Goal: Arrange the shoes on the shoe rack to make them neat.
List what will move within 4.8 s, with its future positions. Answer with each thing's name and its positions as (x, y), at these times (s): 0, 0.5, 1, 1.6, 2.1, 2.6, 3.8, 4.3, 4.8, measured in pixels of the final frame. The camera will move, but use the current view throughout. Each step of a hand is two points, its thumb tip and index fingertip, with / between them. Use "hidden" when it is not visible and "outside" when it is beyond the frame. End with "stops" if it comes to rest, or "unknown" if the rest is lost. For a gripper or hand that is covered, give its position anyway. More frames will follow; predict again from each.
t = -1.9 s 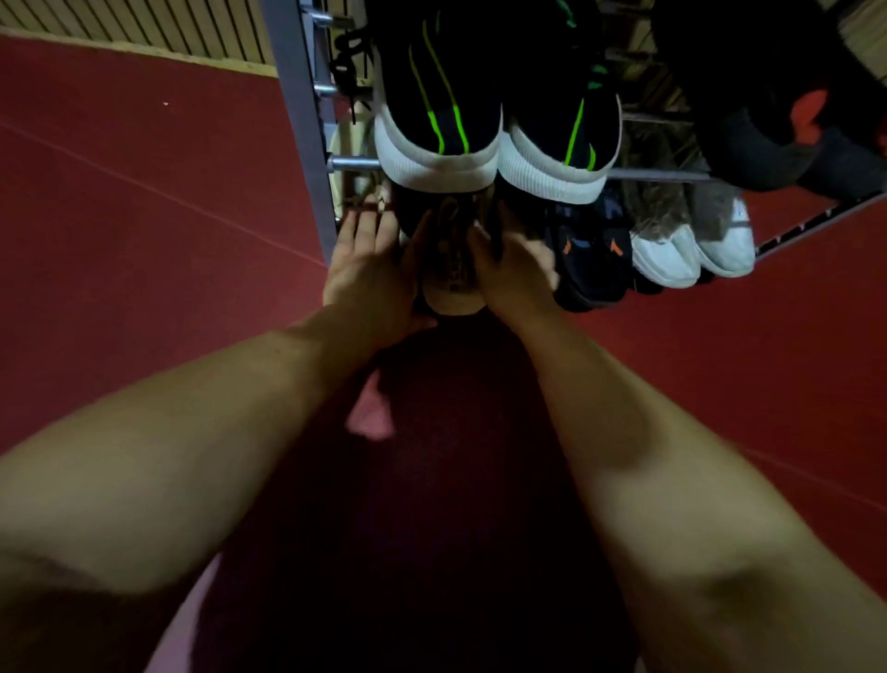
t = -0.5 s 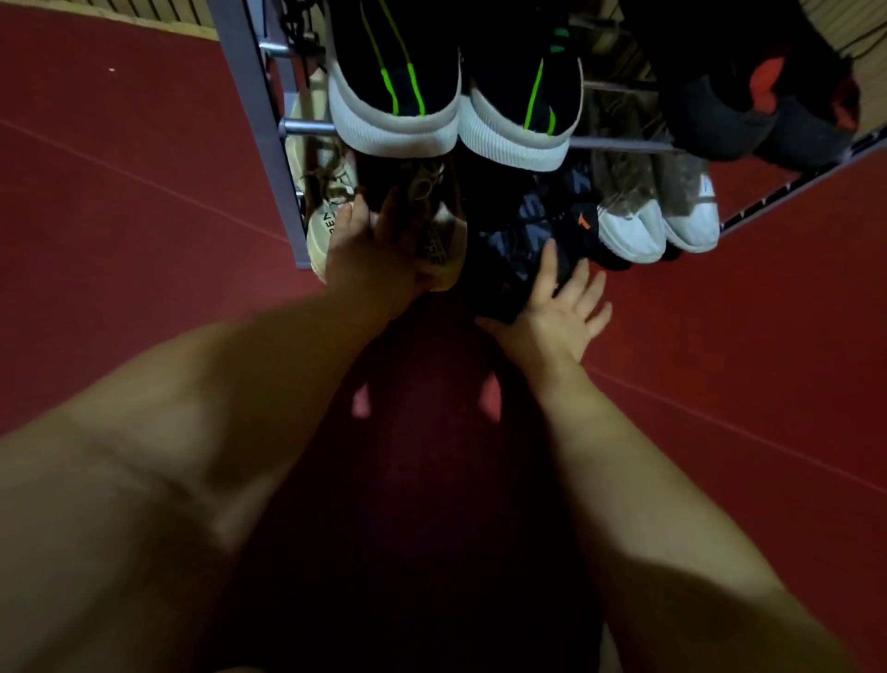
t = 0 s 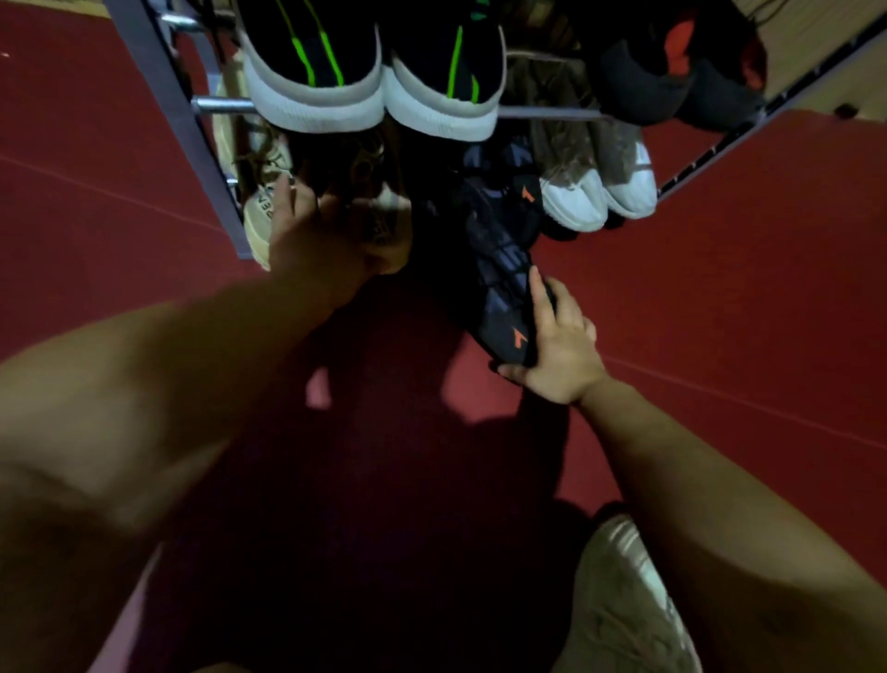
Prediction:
black shoe with orange marks: (496, 284) (501, 348) (547, 392) (583, 338) (583, 338) (583, 338) (551, 339) (566, 343) (578, 327)
black shoe with orange marks: (509, 183) (509, 183) (509, 183) (493, 209) (481, 227) (518, 272) (497, 319) (522, 323) (531, 324)
left hand: (381, 251)/(370, 187) (390, 389)/(406, 311) (395, 390)/(403, 311) (390, 387)/(393, 303) (390, 387)/(394, 305) (393, 384)/(393, 295) (486, 432)/(478, 325) (504, 434)/(480, 324) (533, 426)/(472, 339)
right hand: (498, 368)/(536, 263) (472, 389)/(504, 295) (532, 334)/(511, 320) (477, 266)/(510, 231) (430, 278)/(503, 249) (545, 342)/(554, 253) (528, 405)/(566, 340) (532, 454)/(544, 360) (564, 434)/(575, 346)

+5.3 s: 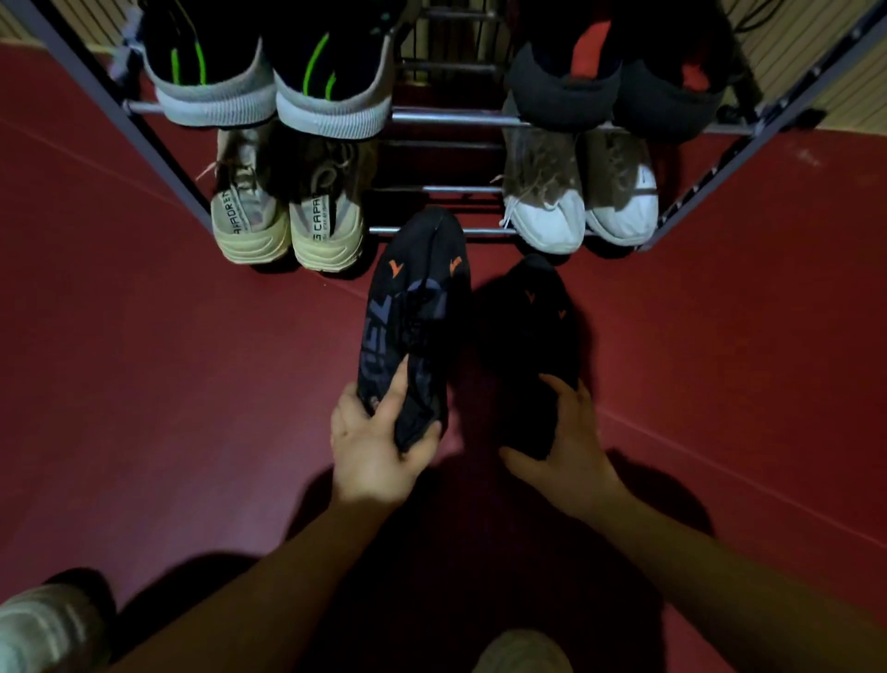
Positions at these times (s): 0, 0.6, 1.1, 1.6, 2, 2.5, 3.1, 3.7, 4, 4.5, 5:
black shoe with orange marks: (536, 354) (570, 276) (504, 185) (465, 195) (469, 194) (477, 206) stops
black shoe with orange marks: (413, 322) (416, 187) (419, 201) (409, 204) (419, 201) (439, 199) (421, 181) (420, 181) (430, 181) (416, 207) (416, 207)
white lace-up sneaker: (542, 190) (542, 190) (542, 190) (542, 190) (542, 190) (545, 184) (556, 200) (551, 219) (560, 295) (608, 357) (622, 432)
left hand: (437, 424)/(382, 355) (450, 224)/(414, 175) (437, 263)/(414, 178) (419, 273)/(410, 196) (429, 261)/(422, 178) (460, 254)/(445, 136) (489, 249)/(468, 179) (489, 252)/(466, 183) (486, 251)/(464, 181) (468, 387)/(478, 313) (475, 387)/(464, 306)
right hand: (496, 451)/(539, 368) (527, 387)/(567, 313) (479, 254)/(510, 170) (434, 236)/(454, 165) (439, 237)/(463, 158) (525, 212)/(548, 194) (540, 248)/(594, 206) (520, 289)/(574, 218) (600, 367)/(622, 276) (550, 365)/(542, 298) (567, 326)/(589, 301)

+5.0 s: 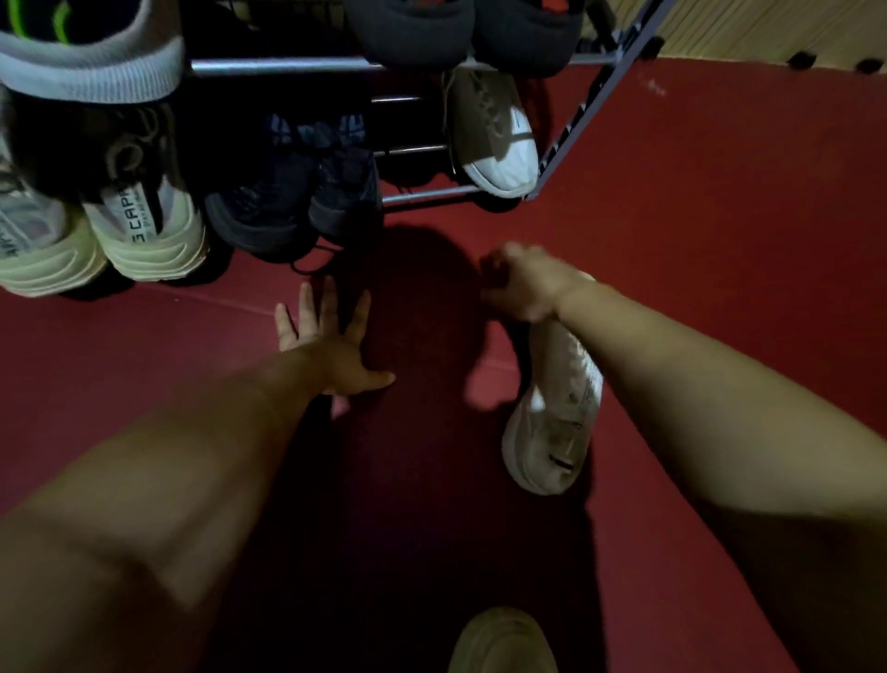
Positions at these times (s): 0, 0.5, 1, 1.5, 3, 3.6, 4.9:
white lace-up sneaker: (557, 395) (557, 395) (557, 395) (557, 395) (553, 323) (567, 290) (527, 153)
white lace-up sneaker: (493, 135) (495, 128) (476, 192) (466, 182) (468, 337) (494, 262) (457, 148)
left hand: (395, 380)/(364, 291) (399, 380)/(368, 295) (399, 380)/(368, 294) (400, 377)/(369, 292) (491, 454)/(473, 344) (523, 356)/(501, 266) (470, 226)/(452, 155)
right hand: (479, 295)/(496, 262) (485, 190)/(519, 151) (493, 293)/(517, 270) (452, 225)/(522, 157) (518, 417)/(536, 344) (538, 382)/(564, 310) (498, 229)/(508, 189)

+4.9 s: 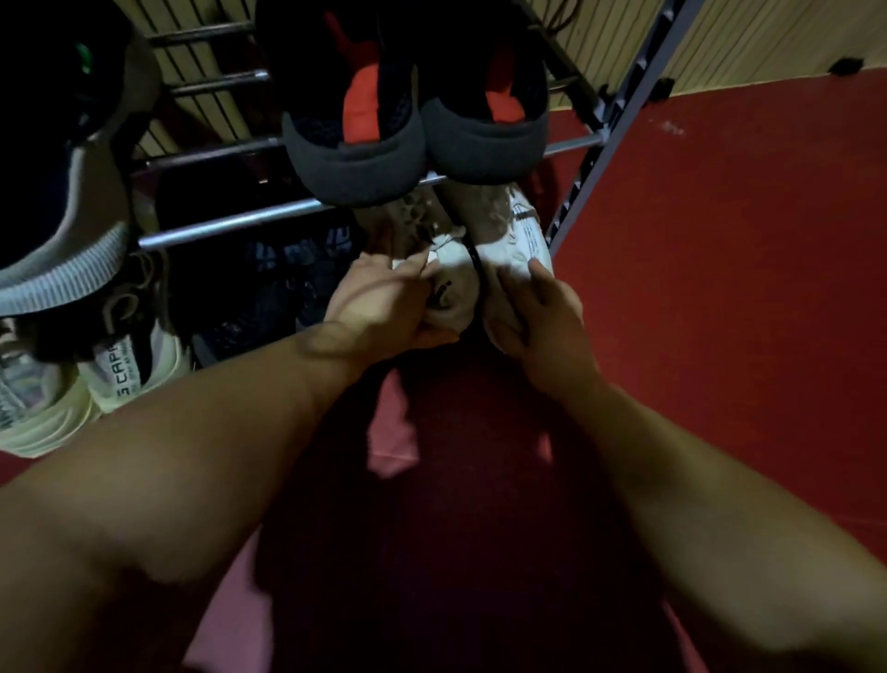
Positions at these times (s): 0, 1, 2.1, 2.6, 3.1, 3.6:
white lace-up sneaker: (506, 250) (507, 232) (498, 227) (490, 214) (502, 237) (498, 227)
left hand: (460, 325)/(437, 252) (430, 316)/(391, 239) (385, 353)/(356, 226) (412, 329)/(379, 230) (424, 281)/(411, 275) (439, 297)/(428, 265)
right hand: (492, 322)/(500, 276) (493, 286)/(503, 237) (443, 328)/(428, 275) (454, 279)/(455, 231) (532, 289)/(523, 265) (516, 248)/(526, 228)

